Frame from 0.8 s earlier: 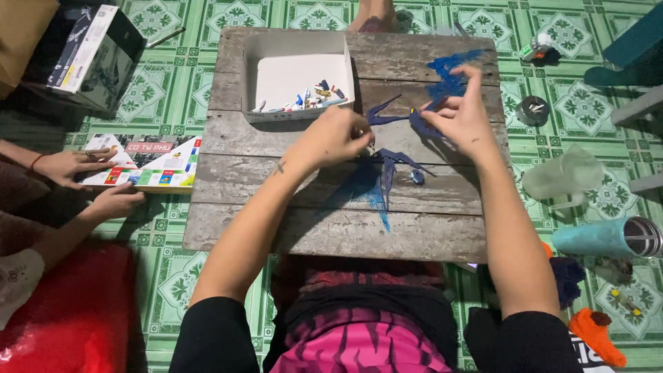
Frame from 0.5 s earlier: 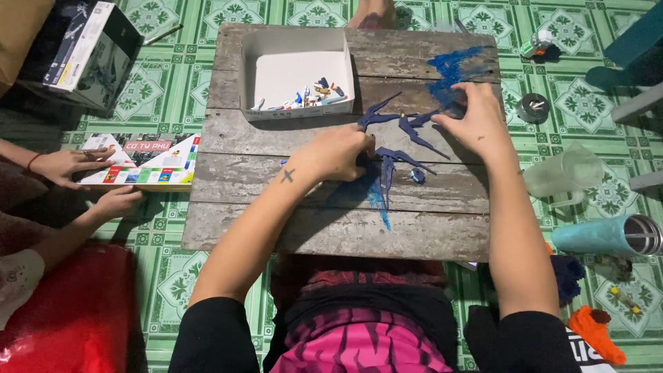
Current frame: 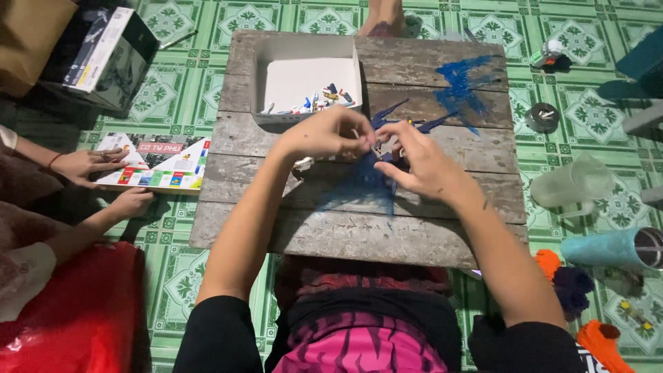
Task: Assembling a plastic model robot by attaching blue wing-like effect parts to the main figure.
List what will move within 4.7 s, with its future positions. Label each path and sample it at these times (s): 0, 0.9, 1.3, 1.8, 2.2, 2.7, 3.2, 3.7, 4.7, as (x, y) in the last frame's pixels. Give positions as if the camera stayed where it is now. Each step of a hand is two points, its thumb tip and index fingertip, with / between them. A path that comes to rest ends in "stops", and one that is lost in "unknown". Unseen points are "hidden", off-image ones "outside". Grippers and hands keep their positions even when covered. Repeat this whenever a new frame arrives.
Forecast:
dark blue spiked wing part with gold accents: (412, 123) (412, 123) (412, 123) (412, 123) (405, 127) (396, 120) (394, 110) (392, 110) (388, 127)
translucent blue wing effect piece: (365, 180) (389, 148) (386, 151) (388, 149) (399, 143) (426, 115) (428, 111) (426, 111) (419, 124)
left hand: (368, 146)/(371, 149) (379, 141)/(382, 139) (380, 135)/(383, 138) (380, 134)/(387, 133) (385, 138)/(394, 130) (386, 124)/(388, 90) (390, 129)/(390, 125) (388, 127)/(390, 122) (385, 123)/(386, 120)
right hand: (382, 164)/(380, 133) (381, 150)/(406, 173) (384, 143)/(410, 172) (385, 142)/(413, 168) (394, 141)/(417, 168) (412, 116)/(425, 155) (400, 129)/(409, 144) (405, 132)/(408, 139) (395, 135)/(405, 151)

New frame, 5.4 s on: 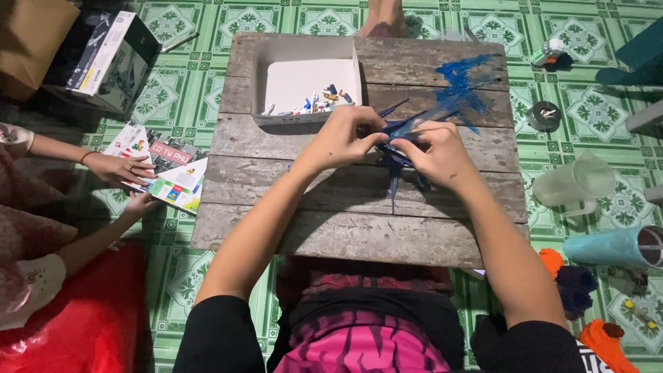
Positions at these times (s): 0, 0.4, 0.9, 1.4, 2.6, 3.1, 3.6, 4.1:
dark blue spiked wing part with gold accents: (392, 131) (396, 133) (400, 122) (408, 126) (399, 124) stops
translucent blue wing effect piece: (420, 123) (425, 117) (433, 113) (458, 91) (454, 85) stops
left hand: (382, 135)/(386, 132) (387, 135)/(394, 132) (391, 128)/(397, 119) (387, 133)/(389, 119) (389, 133)/(392, 123) (388, 127)/(387, 121) stops
right hand: (395, 141)/(411, 156) (404, 140)/(418, 157) (414, 133)/(443, 157) (468, 102)/(480, 80) (410, 134)/(420, 95) (400, 139)/(398, 118) (405, 138)/(404, 129) (403, 131)/(403, 130)

